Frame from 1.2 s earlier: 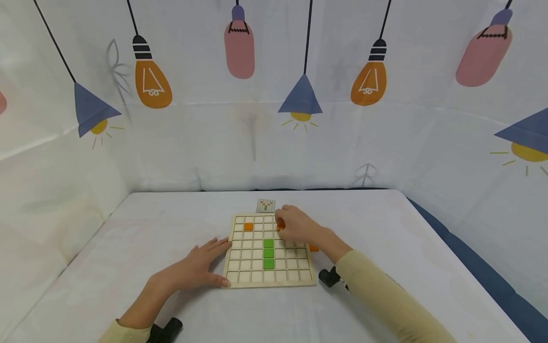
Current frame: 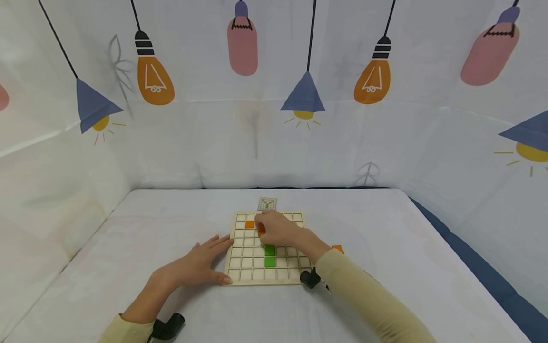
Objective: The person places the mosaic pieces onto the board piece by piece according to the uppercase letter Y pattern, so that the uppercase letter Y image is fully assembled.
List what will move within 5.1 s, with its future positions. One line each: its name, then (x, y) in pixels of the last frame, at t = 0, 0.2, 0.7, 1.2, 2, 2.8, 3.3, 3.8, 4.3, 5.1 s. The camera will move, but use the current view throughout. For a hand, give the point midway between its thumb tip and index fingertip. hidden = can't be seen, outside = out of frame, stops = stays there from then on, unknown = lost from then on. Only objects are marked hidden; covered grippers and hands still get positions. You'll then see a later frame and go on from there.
right hand: (261, 237) (259, 237) (258, 238) (256, 239) (257, 236) (263, 234) (267, 236) (282, 233) (296, 233) (311, 243)

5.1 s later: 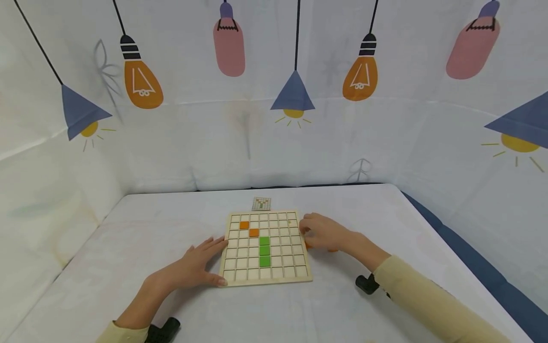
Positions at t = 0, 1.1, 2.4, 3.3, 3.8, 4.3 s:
orange square mosaic tile: (308, 244) (310, 243) (304, 232) (291, 230) (282, 231) (277, 231)
right hand: (305, 241) (311, 249) (305, 239) (293, 237) (284, 236) (278, 237)

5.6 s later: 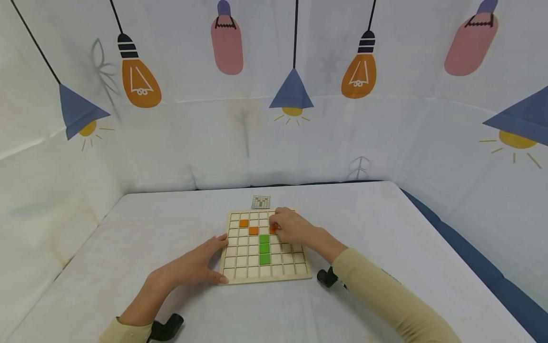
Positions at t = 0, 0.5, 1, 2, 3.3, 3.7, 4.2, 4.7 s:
right hand: (275, 233) (280, 234) (290, 234) (314, 236) (333, 248) stops

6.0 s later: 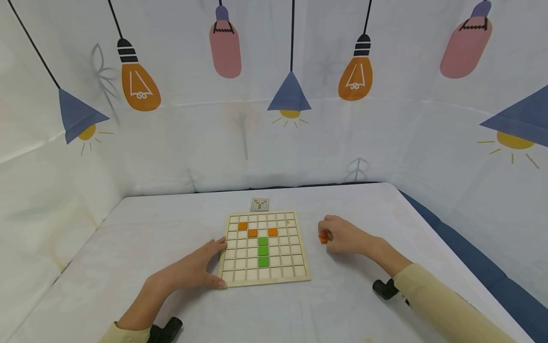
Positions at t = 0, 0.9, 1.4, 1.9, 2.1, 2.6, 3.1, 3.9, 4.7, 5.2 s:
orange square mosaic tile: (325, 238) (319, 231) (312, 229) (308, 224) (306, 222) (300, 218) (296, 216) (288, 219) (283, 221) (281, 222)
right hand: (329, 245) (322, 237) (315, 234) (311, 230) (308, 227) (302, 223) (298, 222) (290, 225) (284, 227) (283, 227)

